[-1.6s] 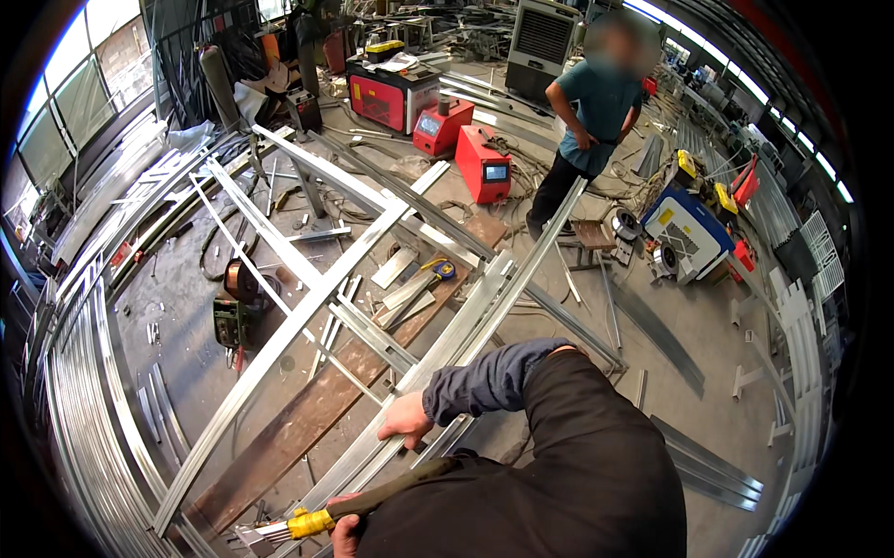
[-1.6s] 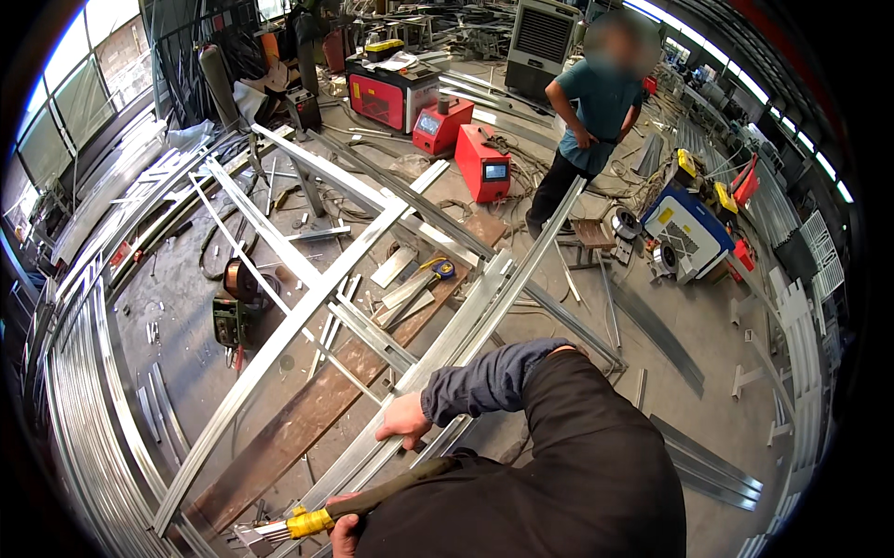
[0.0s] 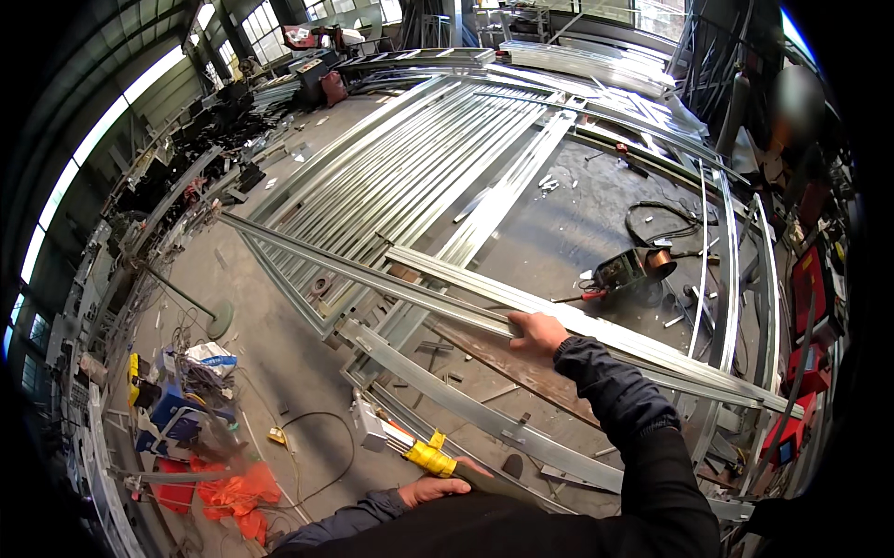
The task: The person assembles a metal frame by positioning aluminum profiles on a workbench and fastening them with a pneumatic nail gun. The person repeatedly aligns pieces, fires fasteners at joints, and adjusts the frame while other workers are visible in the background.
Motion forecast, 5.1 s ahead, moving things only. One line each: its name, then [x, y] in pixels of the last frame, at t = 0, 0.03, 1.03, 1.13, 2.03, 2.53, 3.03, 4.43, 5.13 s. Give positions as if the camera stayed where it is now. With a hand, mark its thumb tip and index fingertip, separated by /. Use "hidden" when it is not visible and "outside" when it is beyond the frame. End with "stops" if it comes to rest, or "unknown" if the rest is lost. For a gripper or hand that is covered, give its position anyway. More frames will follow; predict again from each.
yellow-taped metal tool gun: [405, 444] [407, 442] [425, 429] [434, 425] [419, 345] [408, 196] [453, 348] [555, 482] hidden
small bunch of long metal profiles: [492, 322] [494, 318] [554, 249] [562, 240] stops
left hand: [468, 486]/[480, 476] [470, 484]/[482, 473] [488, 470]/[499, 458] [495, 470]/[505, 459] [399, 429]/[434, 423] [400, 381]/[413, 359] [420, 378]/[432, 372] [392, 377]/[411, 360] [398, 372]/[414, 360]
right hand: [514, 344]/[510, 318] [519, 337]/[516, 312] [608, 283]/[610, 266] [582, 303]/[581, 288] [413, 370]/[421, 362] [412, 233]/[412, 247] [439, 371]/[451, 370] [541, 494]/[558, 489] [558, 488]/[560, 489]

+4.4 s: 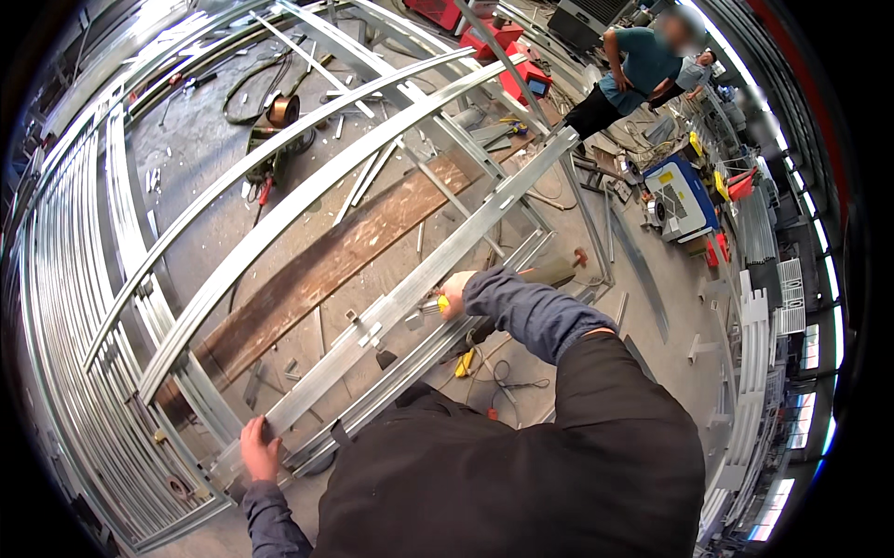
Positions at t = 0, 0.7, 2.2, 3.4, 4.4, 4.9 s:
left hand: [278, 443]/[261, 418] [274, 435]/[262, 414] [270, 446]/[254, 420] [368, 330]/[353, 302] [418, 308]/[399, 297] [415, 303]/[407, 299]
right hand: [447, 320]/[447, 301] [442, 298]/[443, 296] [491, 273]/[508, 254] [496, 276]/[501, 253] [505, 97]/[514, 82] [508, 93]/[517, 73]

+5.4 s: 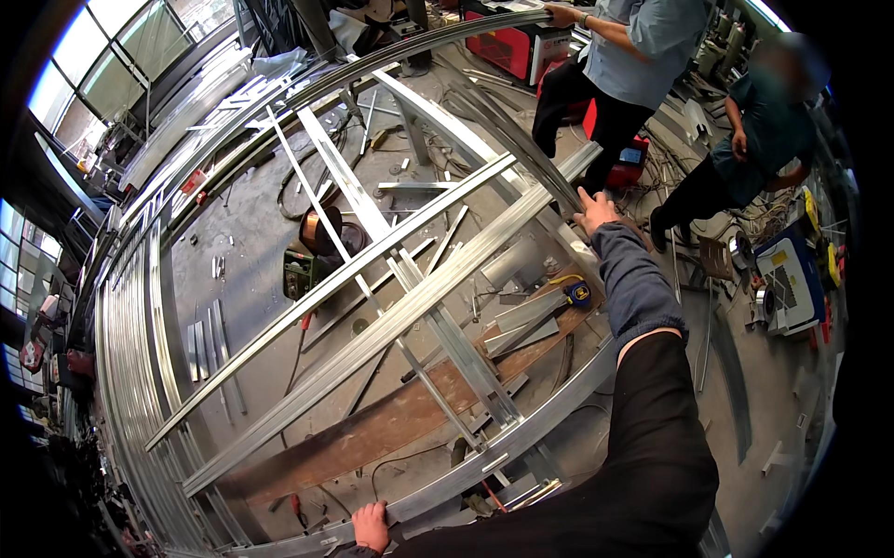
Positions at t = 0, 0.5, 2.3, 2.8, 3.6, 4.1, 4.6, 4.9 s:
long thin metal profile: [538, 160] [637, 128] hidden hidden outside [421, 495] [411, 489] [411, 487]
right hand: [578, 214]/[583, 189] [654, 199]/[648, 191] unknown

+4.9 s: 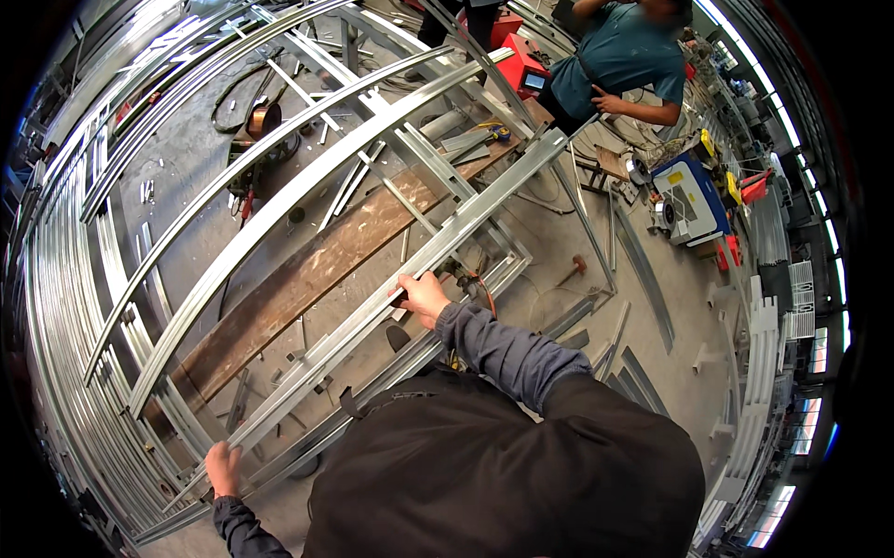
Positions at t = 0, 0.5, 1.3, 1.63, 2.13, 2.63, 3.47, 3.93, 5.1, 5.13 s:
long thin metal profile: [387, 300] [391, 300] [341, 359] [334, 358] [343, 353] [345, 351] [405, 324] stops
long thin metal profile: hidden hidden hidden hidden hidden hidden hidden [325, 192] [278, 243] [274, 259]
left hand: [238, 450]/[230, 453] [242, 449]/[234, 451] [266, 435]/[256, 437] [273, 428]/[263, 429] [289, 415]/[278, 415] [301, 405]/[291, 403] [296, 424]/[283, 411] [239, 382]/[228, 369] [150, 412]/[146, 409] [147, 423]/[142, 419]
right hand: [399, 276]/[397, 284] [400, 275]/[397, 282] [425, 261]/[430, 268] [436, 248]/[442, 257] [454, 227]/[458, 241] [466, 219]/[470, 233] [399, 207]/[409, 217] [327, 166]/[329, 181] [244, 257]/[241, 271] [235, 271]/[232, 284]

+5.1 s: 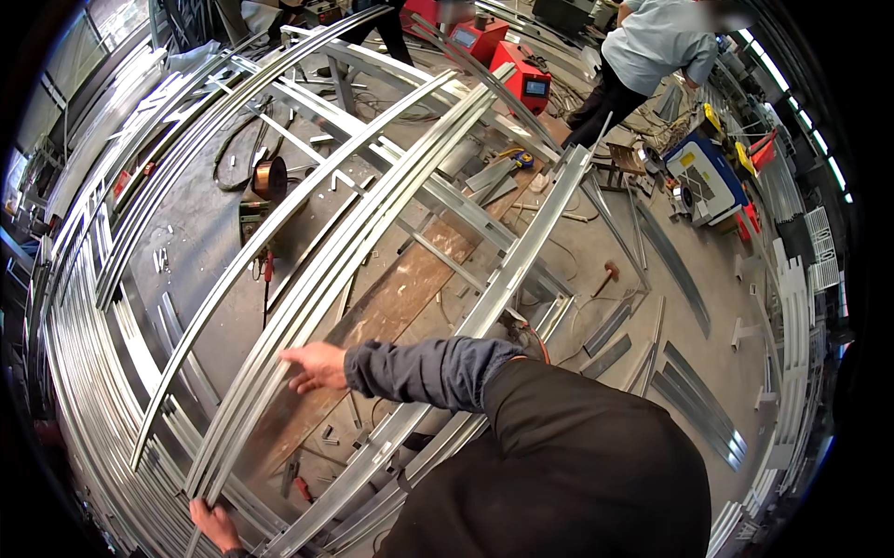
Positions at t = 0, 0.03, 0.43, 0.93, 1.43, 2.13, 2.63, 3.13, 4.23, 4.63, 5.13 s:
long thin metal profile: [314, 321] [314, 338] [402, 362] [432, 370] [434, 376] [427, 382] [382, 431] [386, 427] [387, 431] hidden hidden
left hand: [214, 504]/[209, 501] [213, 515]/[206, 511] [256, 549]/[252, 548] [333, 499]/[323, 500] [360, 470]/[349, 471] [373, 457]/[361, 456] [369, 462]/[351, 460] [374, 465]/[362, 462] [381, 475]/[362, 464] [380, 477]/[360, 466] [375, 485]/[358, 474]
right hand: [283, 349]/[282, 360] [278, 365]/[276, 375] [349, 420]/[342, 432] [446, 341]/[443, 350] [467, 334]/[476, 327] [462, 355]/[449, 347] [484, 318]/[473, 312] [487, 323]/[472, 318] [407, 319]/[402, 316] [329, 291]/[305, 286] [315, 299]/[289, 297]

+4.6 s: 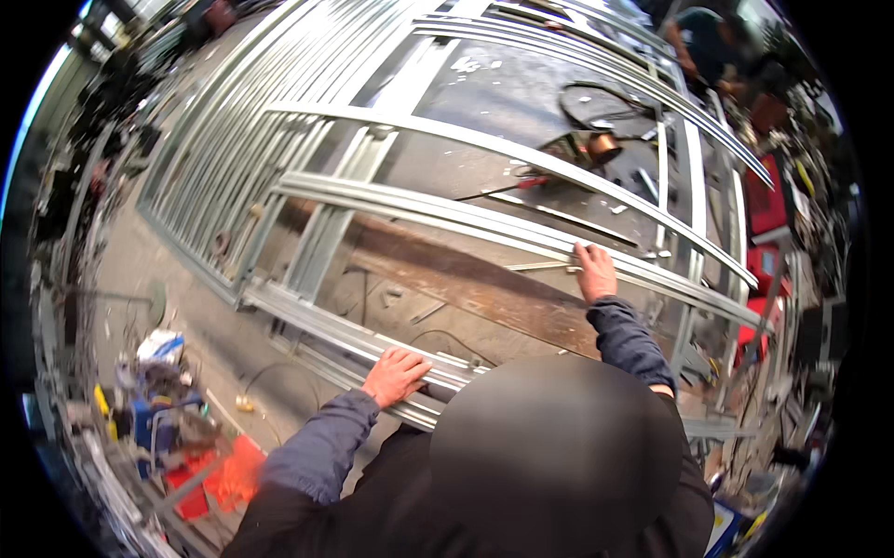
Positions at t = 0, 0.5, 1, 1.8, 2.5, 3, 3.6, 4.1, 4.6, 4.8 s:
long thin metal profile: [559, 248] [562, 253] [583, 270] [604, 309] [609, 398] [663, 408] [605, 393] [578, 394] [531, 385] [520, 383]
left hand: [421, 385]/[430, 364] [406, 382]/[416, 363] [407, 374]/[417, 357] [407, 363]/[414, 341] [373, 391]/[402, 379] [307, 342]/[311, 319] [298, 290]/[306, 297] [340, 305]/[342, 301] [362, 309]/[354, 300] [375, 318]/[376, 314]
right hand: [578, 267]/[576, 244] [563, 256]/[556, 230] [533, 267]/[525, 253] [286, 363]/[287, 341] [448, 435]/[497, 375] [665, 410]/[675, 413] [626, 413]/[634, 407] [622, 409]/[629, 402] [621, 409]/[626, 403] [595, 405]/[600, 395]

